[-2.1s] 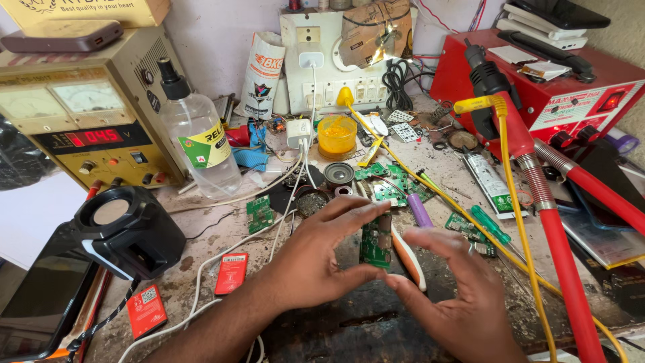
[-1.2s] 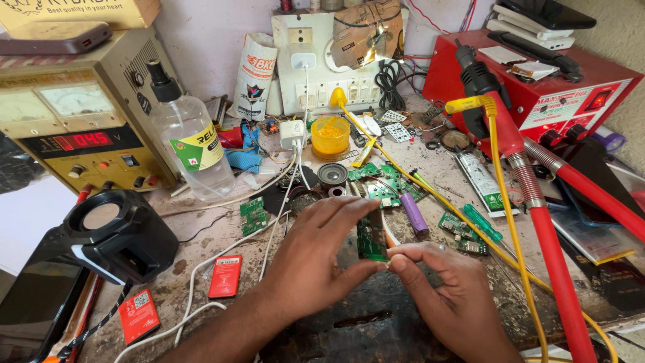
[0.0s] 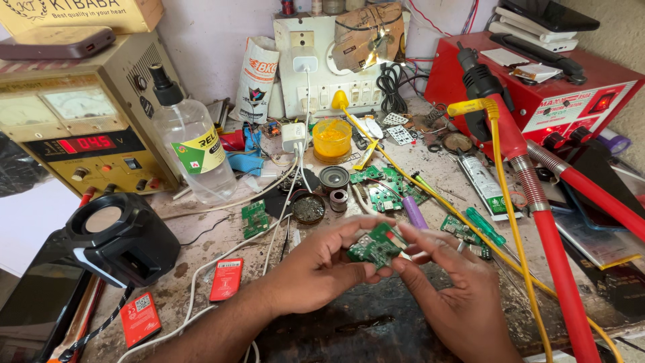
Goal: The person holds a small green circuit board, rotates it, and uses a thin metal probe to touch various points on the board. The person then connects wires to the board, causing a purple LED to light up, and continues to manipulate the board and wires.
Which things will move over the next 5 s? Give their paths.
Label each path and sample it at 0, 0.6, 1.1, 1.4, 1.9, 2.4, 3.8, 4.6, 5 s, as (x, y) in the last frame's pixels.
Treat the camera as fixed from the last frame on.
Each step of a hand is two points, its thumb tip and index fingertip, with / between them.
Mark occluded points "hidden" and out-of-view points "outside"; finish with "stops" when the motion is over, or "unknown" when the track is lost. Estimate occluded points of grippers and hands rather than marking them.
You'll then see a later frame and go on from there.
small green circuit board: (377, 246) (370, 254) (366, 254) (368, 260) (363, 263) (362, 265) (363, 266) (372, 260) (373, 249)
left hand: (367, 269)/(387, 224) (376, 269)/(385, 232) (366, 259)/(373, 237) (367, 255)/(374, 246) (367, 304)/(369, 245) (360, 290)/(365, 246) (355, 290)/(362, 248) (365, 285)/(366, 242) (366, 274)/(373, 210)
right hand: (398, 268)/(403, 225) (394, 269)/(396, 247) (380, 282)/(381, 228) (377, 286)/(377, 234) (372, 287)/(381, 246) (373, 285)/(374, 239) (374, 284)/(377, 239) (385, 278)/(383, 232) (377, 273)/(394, 230)

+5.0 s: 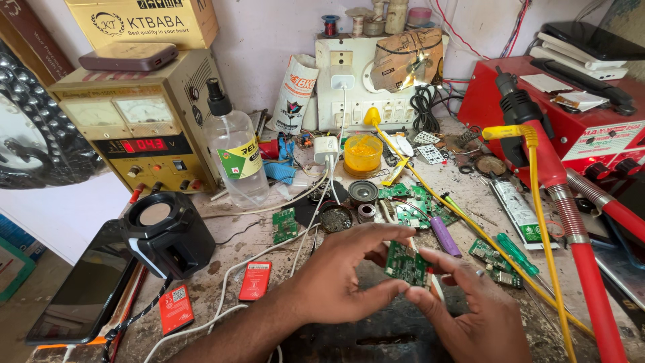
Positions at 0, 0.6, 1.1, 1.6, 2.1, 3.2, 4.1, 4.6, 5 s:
small green circuit board: (407, 265) (416, 275) (414, 275) (415, 274) (418, 281) (416, 279) (413, 278) (411, 276) (359, 215)
left hand: (401, 289)/(411, 227) (406, 290)/(426, 241) (405, 288)/(423, 243) (405, 278)/(424, 241) (405, 272)/(426, 256) (405, 277)/(427, 255) (400, 283)/(424, 252) (408, 293)/(421, 247) (361, 210)/(360, 179)
right hand: (408, 290)/(427, 248) (412, 314)/(426, 258) (404, 310)/(419, 251) (409, 313)/(423, 254) (406, 311)/(422, 258) (408, 307)/(429, 257) (407, 309)/(425, 253) (402, 315)/(425, 260) (430, 294)/(443, 287)

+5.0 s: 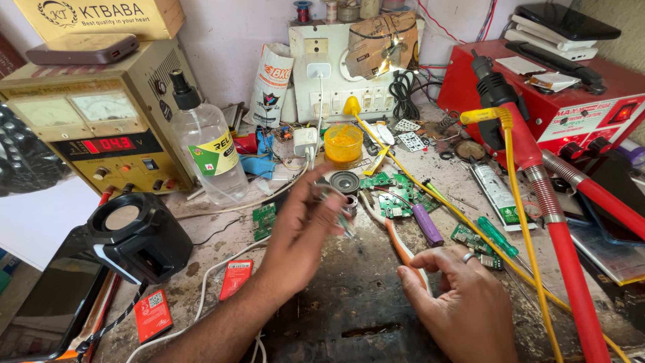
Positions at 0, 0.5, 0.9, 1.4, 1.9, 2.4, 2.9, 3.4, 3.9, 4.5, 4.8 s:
small green circuit board: (333, 207) (321, 200) (350, 228) (384, 259) (393, 254) (393, 256) stops
left hand: (334, 202)/(332, 170) (304, 184)/(320, 164) (342, 207)/(366, 197) (379, 247)/(402, 224) (366, 269)/(395, 218) (368, 269)/(399, 217) stops
right hand: (409, 281)/(422, 273) (397, 276)/(412, 255) (385, 284)/(409, 230) (385, 297)/(405, 228) (392, 291)/(417, 225) (391, 293)/(418, 227) stops

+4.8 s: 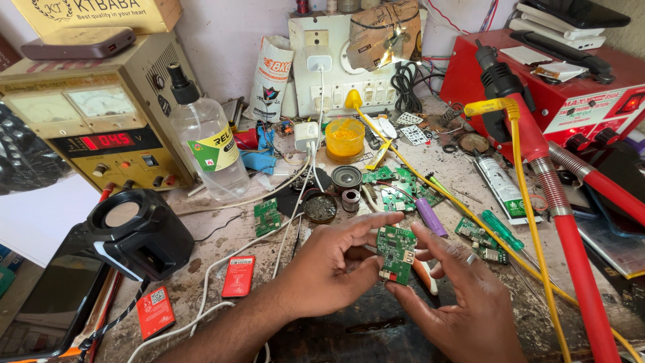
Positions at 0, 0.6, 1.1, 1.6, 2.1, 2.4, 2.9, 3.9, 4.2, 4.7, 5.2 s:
left hand: (374, 265)/(400, 216) (368, 267)/(400, 215) (375, 269)/(407, 214) (380, 270)/(410, 216) (380, 270)/(416, 223) (381, 269)/(418, 223) (382, 260)/(408, 221) (379, 252)/(404, 222) (379, 251)/(405, 222) (385, 257)/(406, 224) (387, 259)/(406, 227)
right hand: (394, 290)/(418, 225) (396, 289)/(419, 225) (393, 289)/(424, 225) (396, 289)/(427, 230) (398, 290)/(435, 237) (397, 291)/(435, 238) (392, 292)/(427, 234) stops

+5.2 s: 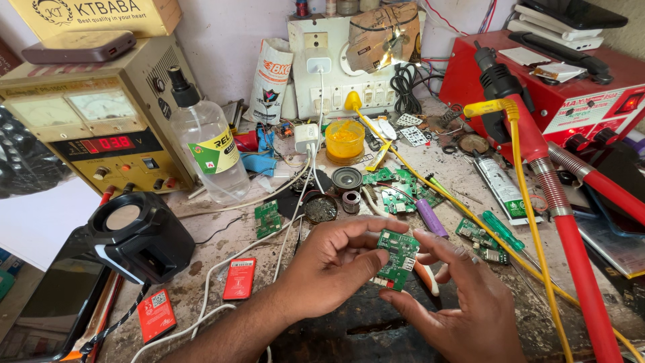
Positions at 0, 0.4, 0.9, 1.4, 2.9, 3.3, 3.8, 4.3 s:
small green circuit board: (395, 259) (395, 259) (388, 266) (382, 270) (395, 256) (391, 248) (417, 249) (408, 248)
left hand: (385, 260)/(404, 228) (383, 260)/(402, 232) (388, 262)/(395, 251) (381, 261)/(389, 248) (381, 271)/(403, 221) (375, 256)/(394, 208) (388, 258)/(396, 239) (384, 245)/(405, 226)
right hand: (387, 297)/(421, 232) (388, 299)/(420, 234) (387, 299)/(409, 241) (384, 303)/(402, 239) (391, 296)/(418, 226) (397, 288)/(431, 226) (435, 266)/(439, 237) (428, 269)/(441, 229)

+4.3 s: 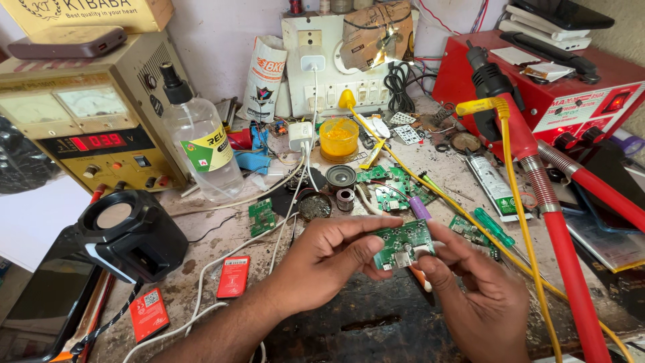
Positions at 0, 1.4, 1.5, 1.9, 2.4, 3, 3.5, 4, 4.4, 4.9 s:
small green circuit board: (403, 245) (392, 262) (392, 262) (390, 264) (391, 265) (395, 262) (392, 264) (391, 268) (392, 261) (393, 260)
left hand: (380, 242)/(401, 224) (378, 243)/(395, 236) (378, 243)/(394, 235) (376, 245)/(388, 237) (378, 239)/(389, 233) (378, 241)/(394, 224) (377, 242)/(385, 228) (369, 250)/(376, 243) (375, 237)/(392, 229) (376, 241)/(390, 228)
right hand: (423, 266)/(435, 227) (384, 300)/(411, 232) (384, 301)/(411, 234) (383, 301)/(408, 241) (385, 301)/(407, 240) (385, 296)/(414, 230) (386, 299)/(411, 234) (385, 300)/(403, 243) (385, 297)/(413, 232) (387, 296)/(412, 227)

